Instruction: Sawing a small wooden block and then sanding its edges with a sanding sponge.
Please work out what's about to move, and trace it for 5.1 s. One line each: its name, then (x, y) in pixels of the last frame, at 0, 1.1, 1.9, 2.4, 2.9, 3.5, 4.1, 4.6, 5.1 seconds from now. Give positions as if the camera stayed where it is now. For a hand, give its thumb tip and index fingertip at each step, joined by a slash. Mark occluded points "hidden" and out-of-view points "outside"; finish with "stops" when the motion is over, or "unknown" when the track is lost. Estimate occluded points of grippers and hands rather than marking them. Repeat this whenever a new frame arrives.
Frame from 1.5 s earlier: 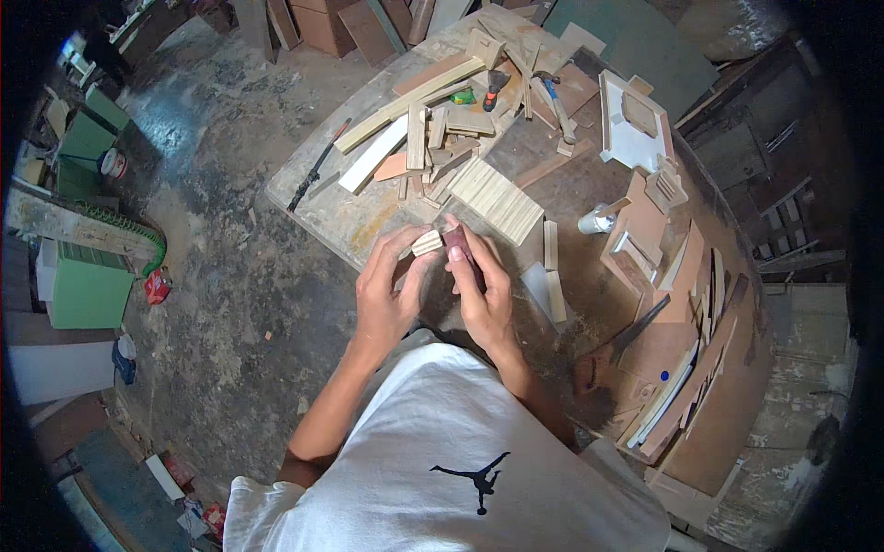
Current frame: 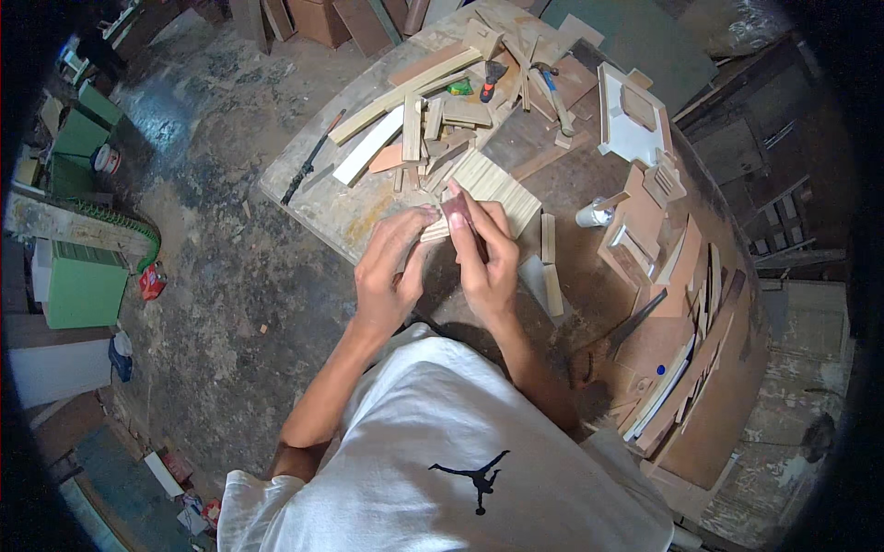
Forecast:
small pale wooden block: (434, 232) (430, 237) (435, 232) (439, 229) (436, 227) (434, 213) (440, 219) (439, 215) (440, 207)
left hand: (423, 244)/(424, 218) (418, 252)/(418, 223) (424, 242)/(423, 214) (428, 239)/(430, 211) (428, 235)/(429, 207) (427, 230)/(427, 198) (428, 231)/(430, 201) (426, 225)/(428, 196) (433, 222)/(433, 192)
right hand: (453, 225)/(455, 188) (453, 225)/(450, 188) (459, 219)/(461, 182) (461, 216)/(464, 178) (461, 214)/(464, 177) (462, 215)/(466, 178) (464, 215)/(466, 177) (464, 214)/(467, 177) (468, 208)/(472, 171)

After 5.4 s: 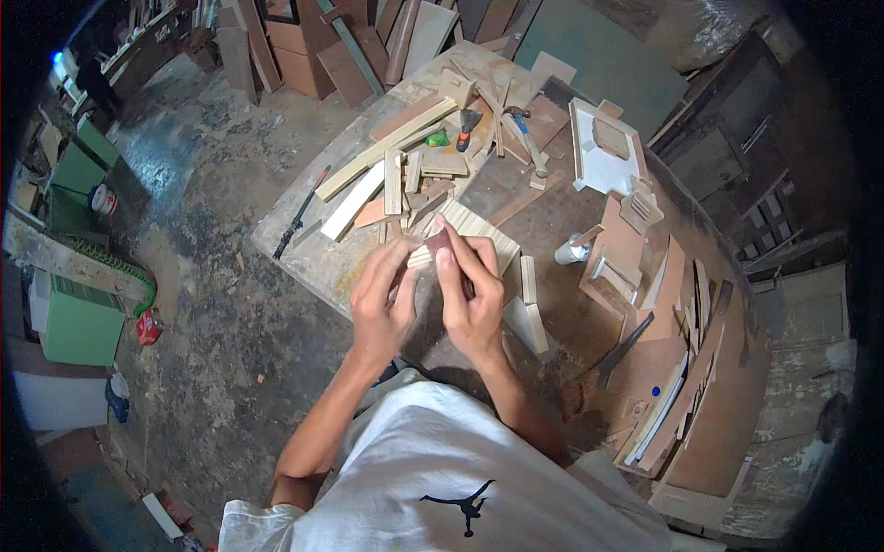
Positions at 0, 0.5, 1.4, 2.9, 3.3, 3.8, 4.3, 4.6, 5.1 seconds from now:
small pale wooden block: (418, 258) (402, 250) (411, 289) (432, 282) (427, 285) (450, 294) (439, 273) (440, 274) (446, 282)
maroon sandpaper sanding block: (446, 257) (453, 255) (431, 300) (447, 302) (444, 296) (466, 282) (452, 299) (451, 302) (463, 266)
left hand: (412, 270)/(408, 241) (388, 260)/(379, 239) (402, 256)/(398, 238) (429, 266)/(420, 236) (426, 263)/(416, 233) (446, 268)/(438, 240) (438, 255)/(431, 228) stops
right hand: (441, 251)/(444, 217) (445, 251)/(452, 230) (430, 278)/(429, 252) (454, 267)/(457, 231) (454, 256)/(454, 227) (473, 252)/(475, 223) (462, 263)/(464, 228) (461, 263)/(467, 228) (472, 240)/(468, 213)

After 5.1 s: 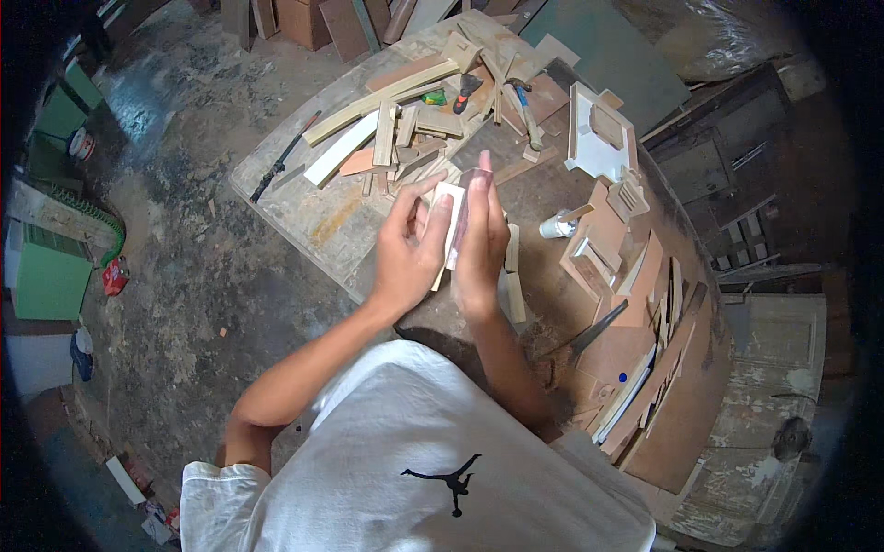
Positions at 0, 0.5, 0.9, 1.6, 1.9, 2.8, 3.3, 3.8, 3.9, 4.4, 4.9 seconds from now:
small pale wooden block: (446, 233) (451, 214) (464, 219) (477, 236) (462, 237) (458, 244) (451, 222) (466, 255) (451, 232) (453, 257) (429, 229)
maroon sandpaper sanding block: (466, 219) (463, 244) (476, 231) (496, 223) (481, 230) (478, 237) (458, 268) (482, 248) (458, 273) (475, 236) (441, 261)
left hand: (447, 201)/(442, 173) (456, 187)/(452, 163) (469, 196)/(463, 168) (477, 206)/(475, 177) (463, 205)/(459, 178) (454, 212)/(450, 187) (456, 198)/(451, 170) (463, 223)/(460, 194) (454, 209)/(449, 180) (454, 222)/(450, 194) (432, 203)/(427, 176)
right hand: (481, 192)/(477, 167) (485, 205)/(486, 171) (498, 195)/(490, 172) (517, 202)/(517, 168) (492, 206)/(491, 176) (485, 211)/(484, 179) (478, 229)/(484, 191) (494, 222)/(492, 188) (481, 233)/(486, 195) (489, 208)/(486, 178) (464, 217)/(461, 182)

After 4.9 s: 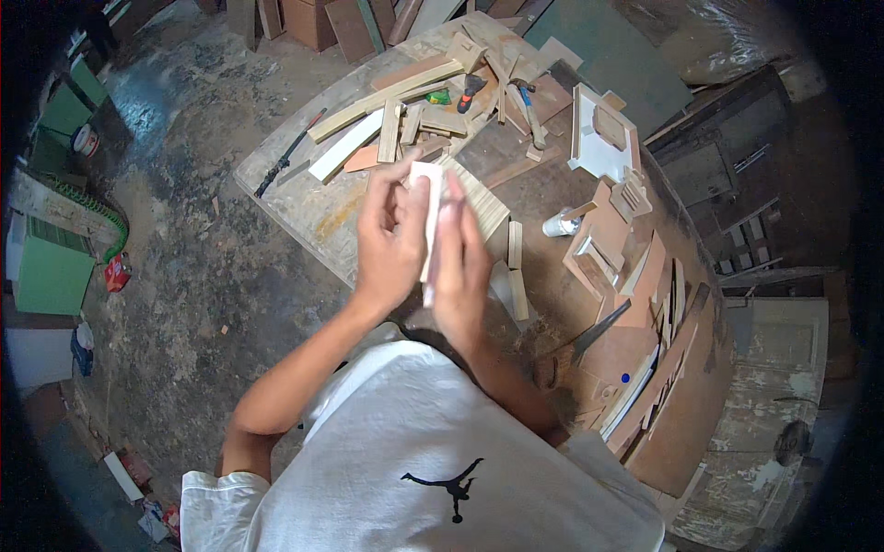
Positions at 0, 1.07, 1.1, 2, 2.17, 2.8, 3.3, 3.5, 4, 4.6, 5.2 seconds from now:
small pale wooden block: (427, 221) (422, 236) (418, 226) (425, 214) (435, 232) (439, 231) (437, 239) (430, 208) (444, 214) stops
maroon sandpaper sanding block: (439, 253) (438, 246) (431, 264) (435, 265) (458, 221) (458, 227) (456, 230) (441, 255) (457, 235) (449, 242) (450, 261)
left hand: (430, 194)/(425, 168) (415, 209)/(410, 181) (413, 198)/(410, 171) (433, 179)/(423, 156) (434, 196)/(423, 181) (437, 192)/(427, 180) (437, 203)/(428, 194) (432, 178)/(422, 169) (438, 171)/(428, 163) (434, 169)/(426, 164) (446, 183)/(435, 173)
right hand: (461, 206)/(459, 174) (438, 210)/(444, 177) (431, 226)/(442, 186) (454, 226)/(463, 183) (468, 195)/(468, 161) (471, 198)/(467, 169) (471, 196)/(468, 171) (461, 206)/(466, 170) (470, 190)/(479, 154) (467, 199)/(467, 163) (466, 221)/(473, 182)

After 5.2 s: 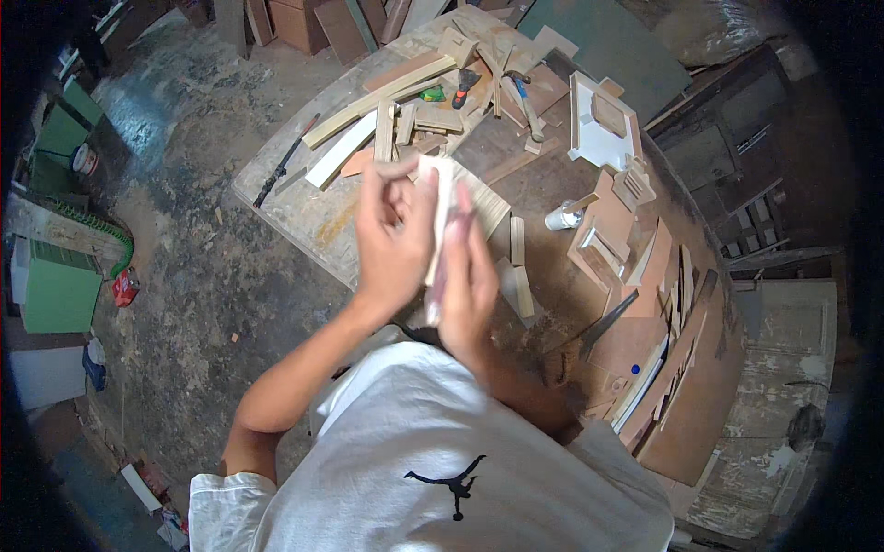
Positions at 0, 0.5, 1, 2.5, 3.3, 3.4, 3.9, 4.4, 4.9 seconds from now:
small pale wooden block: (435, 218) (450, 250) (432, 250) (402, 227) (411, 245) (414, 236) (418, 243) (433, 247) (419, 231)
maroon sandpaper sanding block: (445, 266) (469, 233) (453, 244) (432, 276) (461, 187) (459, 202) (453, 203) (453, 207) (438, 223)
left hand: (436, 187)/(425, 178) (442, 207)/(429, 200) (431, 216)/(419, 208) (407, 202)/(399, 175) (410, 215)/(419, 193) (407, 212)/(423, 195) (412, 239)/(415, 213) (421, 242)/(422, 212) (415, 230)/(413, 204)
right hand: (458, 225)/(465, 184) (473, 209)/(470, 176) (471, 206)/(468, 172) (431, 250)/(444, 214) (477, 149)/(476, 123) (479, 161)/(477, 133) (453, 174)/(465, 142) (435, 201)/(453, 162) (430, 199)/(445, 156)

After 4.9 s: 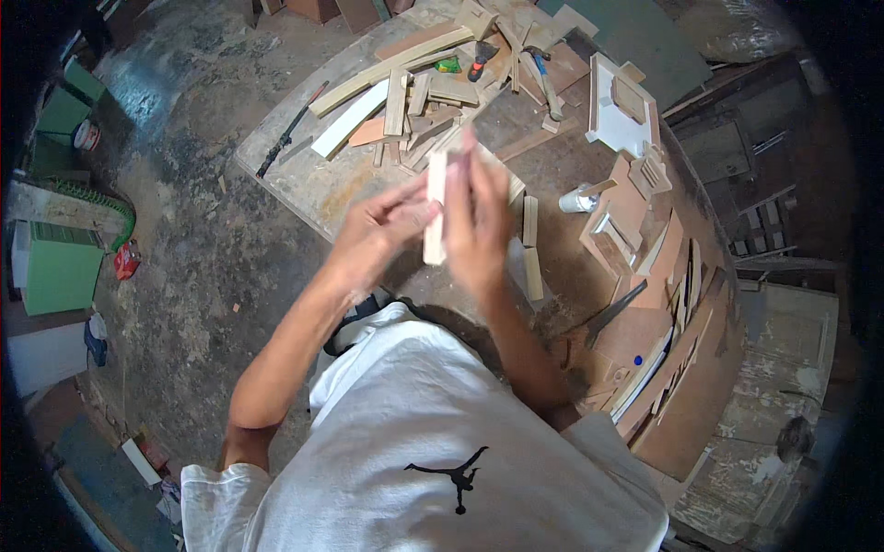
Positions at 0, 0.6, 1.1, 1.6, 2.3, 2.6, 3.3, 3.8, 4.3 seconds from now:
small pale wooden block: (437, 208) (434, 213) (424, 177) (455, 221) (422, 207) (417, 213) (426, 225) (427, 191) (425, 194)
maroon sandpaper sanding block: (459, 201) (454, 204) (433, 243) (496, 130) (481, 232) (449, 254) (455, 199) (446, 245) (485, 178)
left hand: (433, 208)/(431, 179) (433, 215)/(437, 183) (426, 193)/(434, 156) (439, 214)/(448, 180) (401, 202)/(424, 170) (405, 214)/(404, 182) (417, 233)/(410, 191) (424, 212)/(422, 170) (412, 195)/(413, 164)
right hand: (451, 175)/(470, 131) (449, 176)/(471, 122) (438, 201)/(457, 142) (489, 103)/(511, 58) (492, 204)/(495, 166) (446, 235)/(464, 188) (432, 195)/(465, 137) (447, 204)/(471, 151) (505, 136)/(496, 99)

